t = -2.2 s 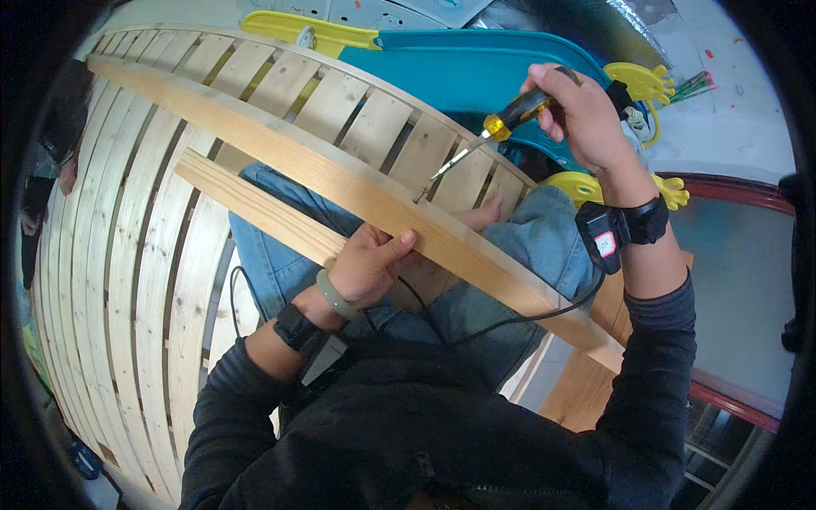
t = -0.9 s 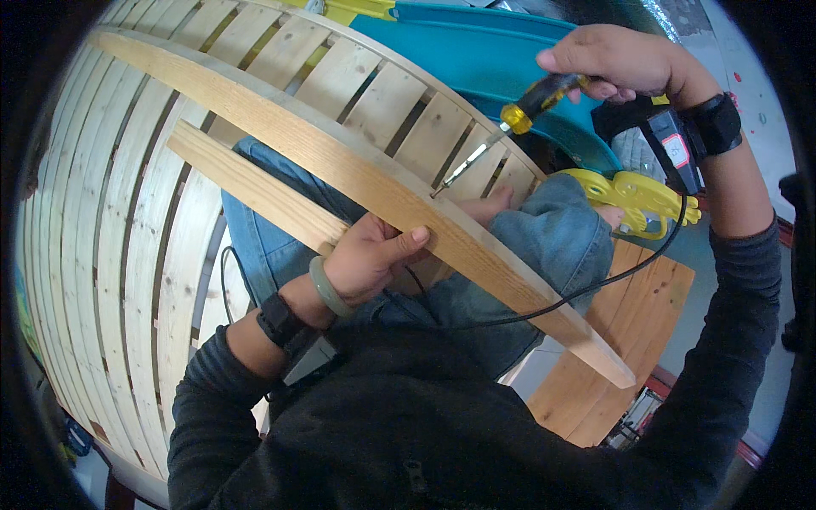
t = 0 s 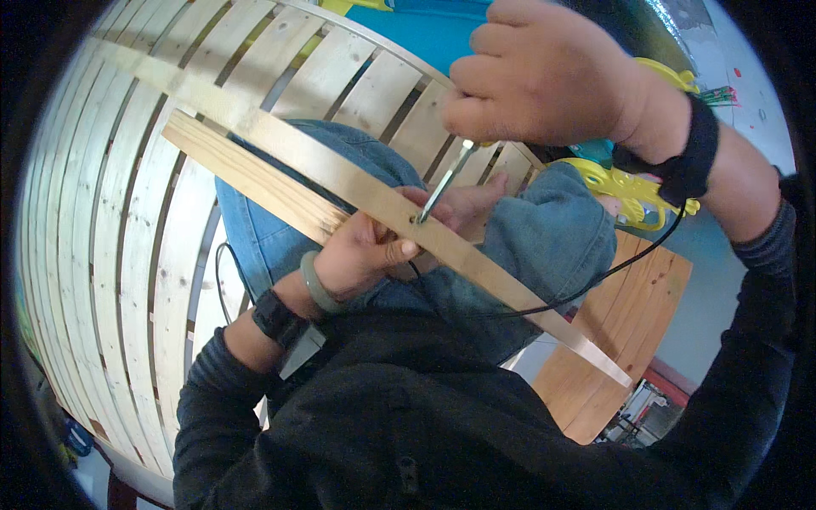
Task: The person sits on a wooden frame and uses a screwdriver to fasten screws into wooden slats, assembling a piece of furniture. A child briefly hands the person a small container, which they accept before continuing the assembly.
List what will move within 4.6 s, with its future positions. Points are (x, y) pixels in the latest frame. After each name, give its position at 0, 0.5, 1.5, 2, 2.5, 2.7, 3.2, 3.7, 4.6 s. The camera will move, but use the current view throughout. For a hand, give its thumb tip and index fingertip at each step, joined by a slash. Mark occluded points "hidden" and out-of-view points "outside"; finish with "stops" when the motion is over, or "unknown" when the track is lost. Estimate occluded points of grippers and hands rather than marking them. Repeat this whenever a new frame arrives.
yellow and black screwdriver: (472, 143) (491, 214) (469, 237) (481, 252) (444, 171) (414, 160) (284, 137) (171, 112) (567, 202)
long wooden slat: (376, 199) (370, 184) (266, 199) (253, 164) (198, 44) (160, 50) (111, 109) (112, 136) (166, 127)
short wooden piece: (265, 182) (262, 194) (165, 264) (156, 360) (128, 328) (127, 314) (137, 316) (127, 328) (127, 328)
left hand: (415, 236)/(429, 195) (410, 234)/(418, 191) (186, 280)/(174, 258) (166, 355)/(153, 346) (144, 326)/(134, 314) (148, 315)/(141, 303) (164, 321)/(154, 310) (279, 315)/(289, 266) (240, 144)/(263, 150)
right hand: (496, 102)/(508, 99) (481, 249)/(482, 223) (455, 268)/(467, 259) (463, 288)/(458, 264) (420, 209)/(428, 202) (394, 196)/(409, 190) (266, 174)/(291, 168) (146, 121)/(152, 81) (548, 231)/(547, 222)

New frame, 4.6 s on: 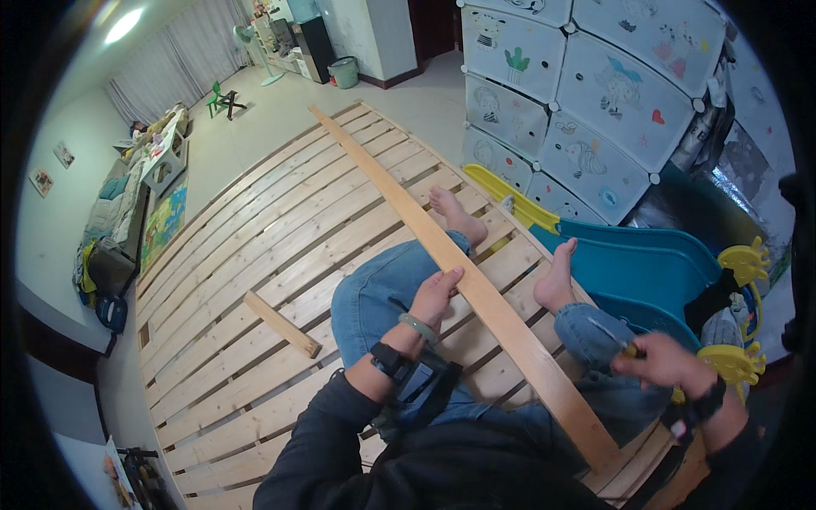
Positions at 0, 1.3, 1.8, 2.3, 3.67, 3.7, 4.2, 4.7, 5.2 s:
yellow and black screwdriver: (630, 349) (675, 289) (667, 270) (700, 299) hidden hidden (610, 290) (550, 333) (547, 374)
long wooden slat: (427, 233) (492, 220) (516, 225) (574, 232) (581, 237) (581, 236) (559, 203) stops
left hand: (459, 267)/(467, 278) (520, 199)/(522, 205) (543, 213)/(544, 222) (480, 279)/(479, 279) (456, 280)/(459, 279) (456, 278)/(459, 277) (409, 261)/(410, 244) (273, 319)/(268, 311) (400, 324)/(400, 293)
right hand: (614, 368)/(616, 369) (653, 318)/(633, 319) (653, 289)/(647, 292) (690, 300)/(684, 308) (709, 318)/(713, 327) (709, 312)/(714, 320) (609, 310)/(609, 292) (558, 348)/(551, 332) (552, 376)/(555, 362)

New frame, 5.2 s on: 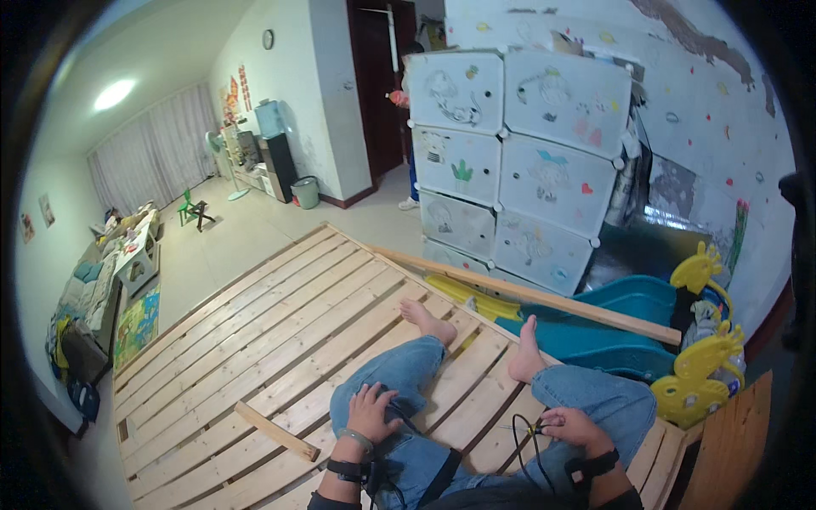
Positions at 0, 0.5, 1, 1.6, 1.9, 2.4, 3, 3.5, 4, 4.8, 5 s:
yellow and black screwdriver: (537, 428) (484, 394) (479, 401) stops
orange drink bottle with pink label: (399, 98) (399, 98) (399, 98) (399, 98) (399, 98) (399, 98) (399, 98) (264, 322) (263, 324) (360, 323) (439, 368)
left hand: (394, 419)/(390, 392) (336, 382)/(326, 369) (276, 319)/(271, 307) (259, 302)/(247, 290) (266, 373)/(254, 367) (273, 399)/(268, 393) (288, 381)/(270, 374) (269, 346)/(259, 348) (268, 341)/(270, 354) (349, 314)/(326, 322) (439, 347)/(411, 353)
right hand: (542, 432)/(542, 421) (491, 404)/(489, 391) (485, 415)/(484, 404) (483, 409)/(488, 395) (497, 403)/(498, 393) (504, 404)/(504, 396) (532, 401)/(532, 395) (576, 354)/(575, 354) (588, 355)/(588, 356) (436, 393)/(444, 341) (429, 413)/(457, 350)

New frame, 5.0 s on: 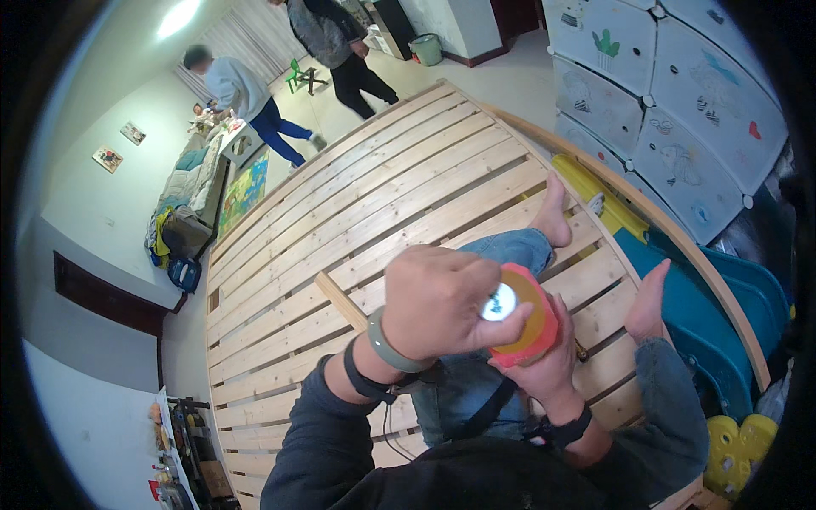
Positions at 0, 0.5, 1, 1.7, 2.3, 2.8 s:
orange drink bottle with pink label: (520, 316) (593, 344) (534, 380) (544, 390) (543, 363) (553, 347)
left hand: (523, 301)/(480, 297) (621, 379)/(598, 346) (568, 394)/(563, 364) (552, 408)/(569, 412) (558, 378)/(524, 355) (540, 363)/(577, 343)
right hand: (494, 356)/(556, 290) (562, 371)/(618, 325) (536, 431)/(558, 359) (554, 437)/(568, 371) (539, 404)/(575, 347) (548, 375)/(589, 329)

